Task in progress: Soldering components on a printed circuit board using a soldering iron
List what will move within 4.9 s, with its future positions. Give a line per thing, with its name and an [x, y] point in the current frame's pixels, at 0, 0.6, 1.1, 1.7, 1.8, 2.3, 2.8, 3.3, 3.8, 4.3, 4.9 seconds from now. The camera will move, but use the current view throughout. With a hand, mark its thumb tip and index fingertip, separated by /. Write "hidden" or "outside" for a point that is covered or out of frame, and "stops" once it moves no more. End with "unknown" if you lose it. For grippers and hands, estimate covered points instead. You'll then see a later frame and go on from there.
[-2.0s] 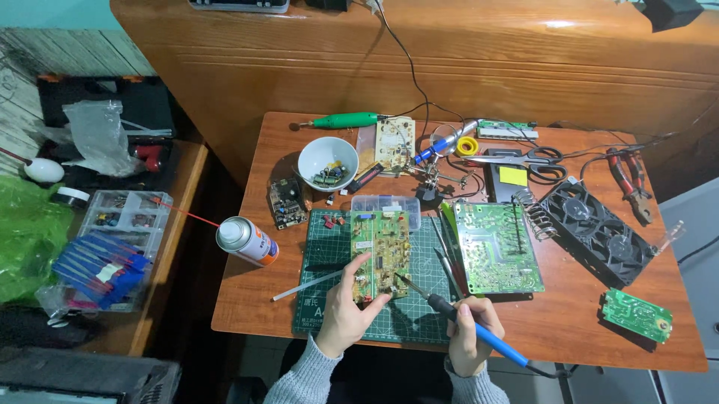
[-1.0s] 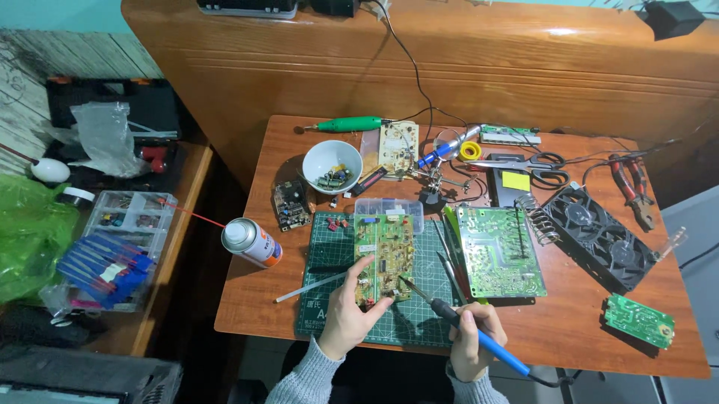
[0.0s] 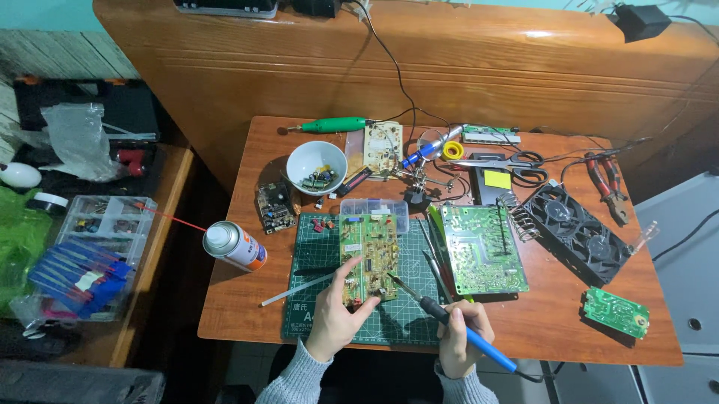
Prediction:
right hand: [460, 308]/[449, 315] [449, 304]/[442, 314] [444, 304]/[438, 309] [443, 303]/[436, 309] [443, 303]/[437, 309] [460, 310]/[450, 315] stops

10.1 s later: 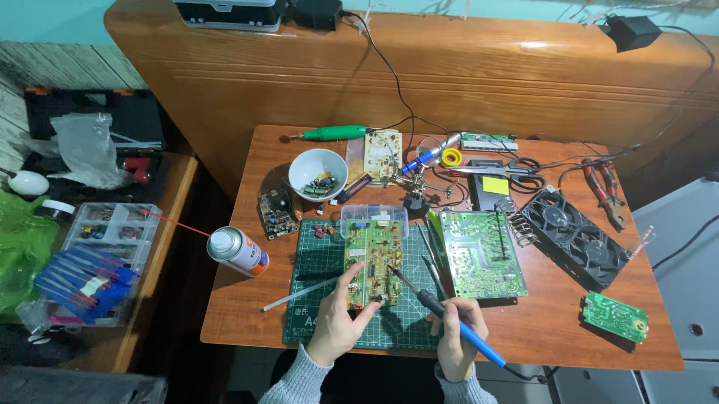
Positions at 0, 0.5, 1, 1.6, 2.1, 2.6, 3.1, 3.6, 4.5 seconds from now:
left hand: [377, 303]/[359, 262] [376, 304]/[359, 263] [376, 302]/[360, 263] [377, 303]/[357, 262] [376, 302]/[358, 260] [379, 302]/[358, 260] [378, 302]/[354, 261] [370, 294]/[341, 258] [373, 295]/[359, 271]

